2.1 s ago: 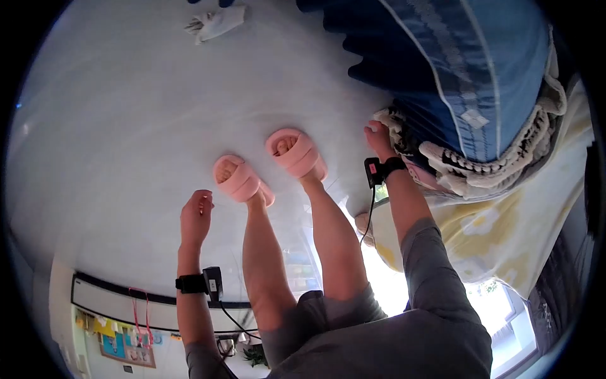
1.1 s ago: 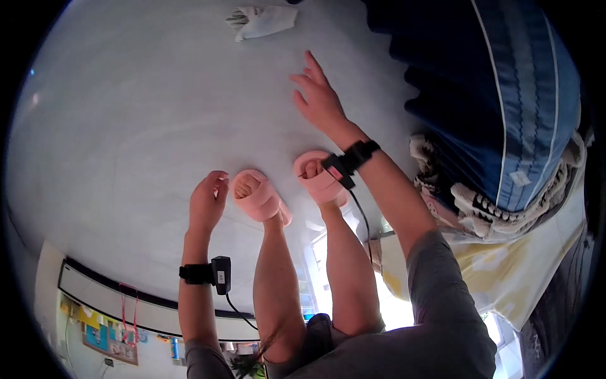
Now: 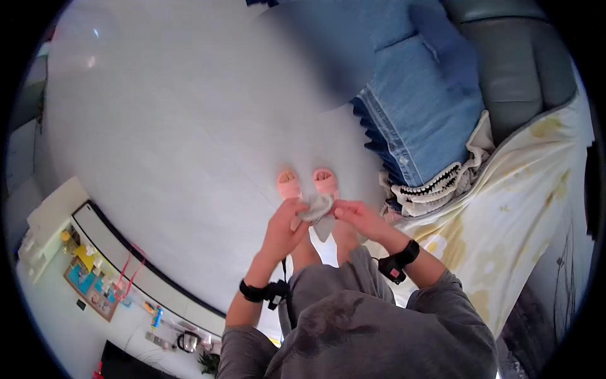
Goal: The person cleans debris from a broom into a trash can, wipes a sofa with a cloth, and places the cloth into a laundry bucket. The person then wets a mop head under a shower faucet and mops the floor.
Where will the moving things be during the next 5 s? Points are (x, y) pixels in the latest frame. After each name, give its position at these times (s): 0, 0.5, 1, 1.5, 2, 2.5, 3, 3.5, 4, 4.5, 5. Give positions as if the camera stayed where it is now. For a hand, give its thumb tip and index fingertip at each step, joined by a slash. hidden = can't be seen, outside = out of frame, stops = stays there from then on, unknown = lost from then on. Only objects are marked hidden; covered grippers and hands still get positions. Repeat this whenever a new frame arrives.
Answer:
white cloth: (318, 212) (296, 321) (436, 108) hidden outside outside outside outside outside hidden outside
blue sofa seat cover: (412, 95) (412, 95) (412, 95) (412, 95) (412, 95) outside outside outside outside stops
blue cartoon pillow: (445, 43) (445, 43) (445, 43) (445, 43) (445, 43) (445, 43) (445, 43) (445, 43) outside outside outside
left hand: (307, 221)/(305, 208) (278, 309)/(274, 304) (422, 113)/(409, 81) unknown
right hand: (334, 215)/(324, 212) (295, 323)/(302, 306) (433, 125)/(433, 105) unknown

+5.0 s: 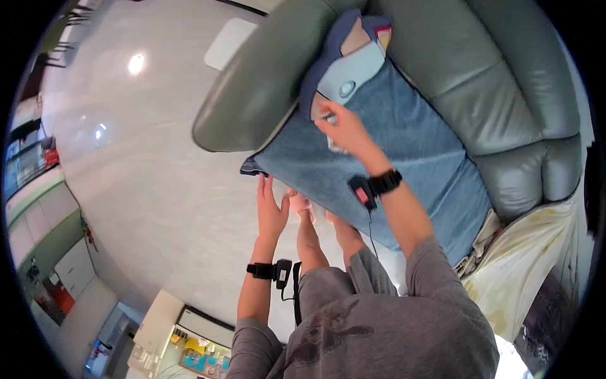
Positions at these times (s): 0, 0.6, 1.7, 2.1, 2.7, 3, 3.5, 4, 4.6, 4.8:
white cloth: (333, 140) (245, 295) (39, 240) (31, 204) (44, 249) (50, 267) (62, 280) (78, 304) (80, 313) (85, 315)
left hand: (286, 196)/(270, 175) (193, 331)/(186, 328) (37, 250)/(35, 246) (35, 214)/(33, 208) (43, 249)/(45, 244) (51, 275)/(53, 273) (70, 296)/(74, 295) (86, 316)/(88, 316) (95, 328)/(96, 328) (99, 329)/(99, 328)
right hand: (318, 125)/(322, 105) (217, 284)/(217, 268) (45, 237)/(40, 224) (31, 204)/(28, 202) (38, 245)/(42, 245) (48, 264)/(50, 263) (54, 270)/(56, 271) (70, 297)/(71, 294) (76, 312)/(78, 311) (81, 314)/(82, 312)

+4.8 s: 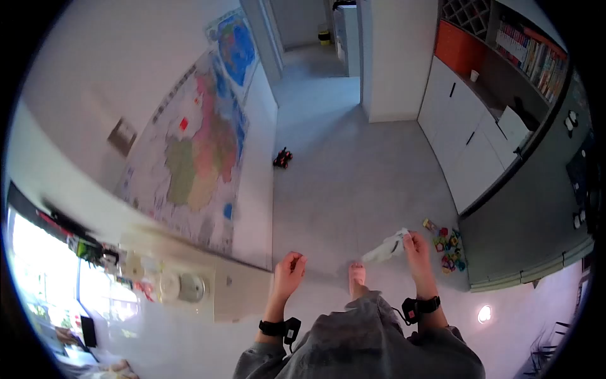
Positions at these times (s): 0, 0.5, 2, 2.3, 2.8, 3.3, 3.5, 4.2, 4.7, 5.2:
white cloth: (386, 248) (353, 118) (329, 38) (334, 36) (360, 27) (389, 32) (402, 37) (443, 40) (467, 50) (483, 51)
left hand: (303, 258)/(303, 260) (286, 148)/(288, 151) (298, 44)/(298, 45) (308, 36)/(309, 38) (344, 27)/(344, 28) (376, 25)/(376, 27) (390, 28)/(390, 29) (433, 33)/(433, 34) (452, 38)/(452, 39) (464, 41)/(464, 42)
right hand: (408, 234)/(405, 240) (364, 111)/(365, 118) (332, 36)/(333, 38) (339, 33)/(339, 36) (363, 27)/(363, 28) (390, 31)/(391, 32) (405, 37)/(406, 38) (446, 40)/(447, 41) (469, 50)/(471, 52) (485, 51)/(487, 52)

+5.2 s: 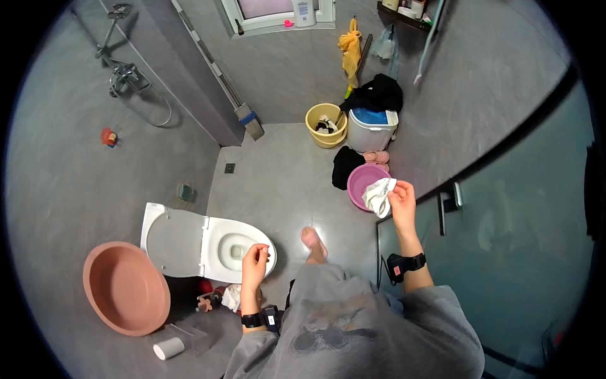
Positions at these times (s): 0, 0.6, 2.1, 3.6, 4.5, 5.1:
white cloth: (379, 196) (343, 105) hidden hidden hidden hidden
long-handled gray mop: (214, 68) (214, 68) (202, 51) (187, 166) stops
left hand: (266, 248)/(268, 248) (265, 117)/(267, 119) (190, 91)/(192, 93) (158, 136)/(168, 135) (157, 135)/(167, 135) (157, 131)/(164, 130)
right hand: (390, 191)/(396, 181) (350, 100)/(353, 94) (200, 44)/(205, 41) (175, 124)/(162, 129) (118, 73)/(119, 66) (123, 66)/(118, 66)

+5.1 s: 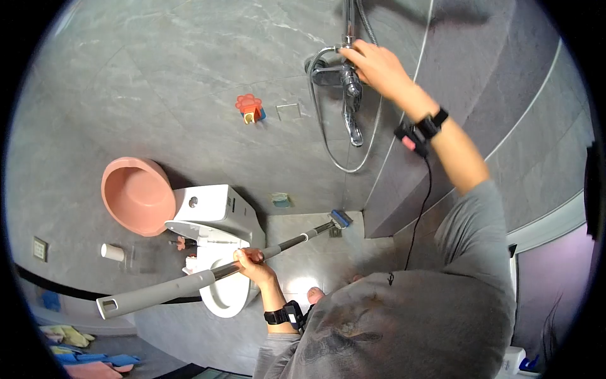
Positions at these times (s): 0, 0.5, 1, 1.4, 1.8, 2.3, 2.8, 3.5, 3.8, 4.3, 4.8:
long-handled gray mop: (248, 260) (249, 262) (249, 262) (247, 263) (251, 263) (264, 266) (281, 274) (286, 261) (274, 271) (250, 258) (251, 250)
chrome shower faucet handle: (352, 93) (350, 84) (353, 88) (354, 83) (358, 80) (363, 88) stops
left hand: (238, 250)/(248, 258) (241, 251)/(252, 257) (236, 253)/(249, 259) (238, 250)/(251, 258) (248, 249)/(256, 256) (260, 254)/(267, 257) (286, 247)/(289, 252) (282, 229)/(287, 237) (253, 243)/(262, 250) (244, 234)/(251, 242) (244, 216)/(248, 228)
right hand: (359, 68)/(350, 55) (347, 90)/(359, 97) (345, 93)/(370, 77) (352, 91)/(354, 75) (354, 85)/(347, 73) (335, 197)/(339, 185) (318, 231)/(315, 237) (319, 229)/(318, 234) (324, 229)/(323, 232) (292, 232)/(291, 235) (301, 227)/(298, 230)

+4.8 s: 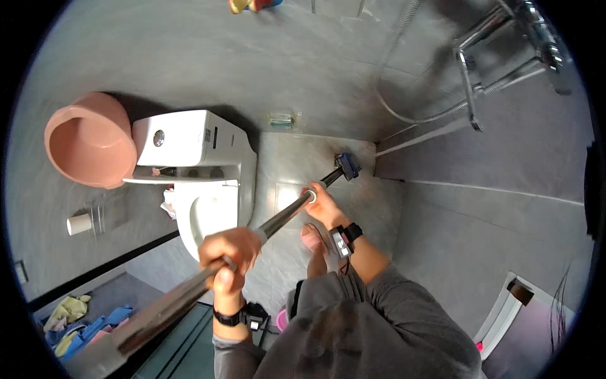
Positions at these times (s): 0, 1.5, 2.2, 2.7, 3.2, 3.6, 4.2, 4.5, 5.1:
long-handled gray mop: (241, 248) (255, 260) (239, 257) (265, 258) (258, 271) (246, 276) (253, 298) (258, 305) (252, 313)
chrome shower faucet handle: (553, 61) (553, 61) (553, 61) (553, 61) (553, 61) (553, 61) (551, 57) (538, 54) (519, 43)
left hand: (226, 275)/(237, 268) (226, 279)/(230, 276) (232, 274)/(240, 270) (238, 277)/(246, 277) (260, 293)/(263, 285) (270, 291)/(270, 283) (300, 283)/(298, 283) (305, 288)/(302, 284) (293, 297)/(291, 291)
right hand: (313, 181)/(308, 185) (327, 175)/(324, 179) (281, 206)/(275, 212) (338, 171)/(332, 177) (310, 198)/(306, 202) (301, 222)/(291, 230) unknown

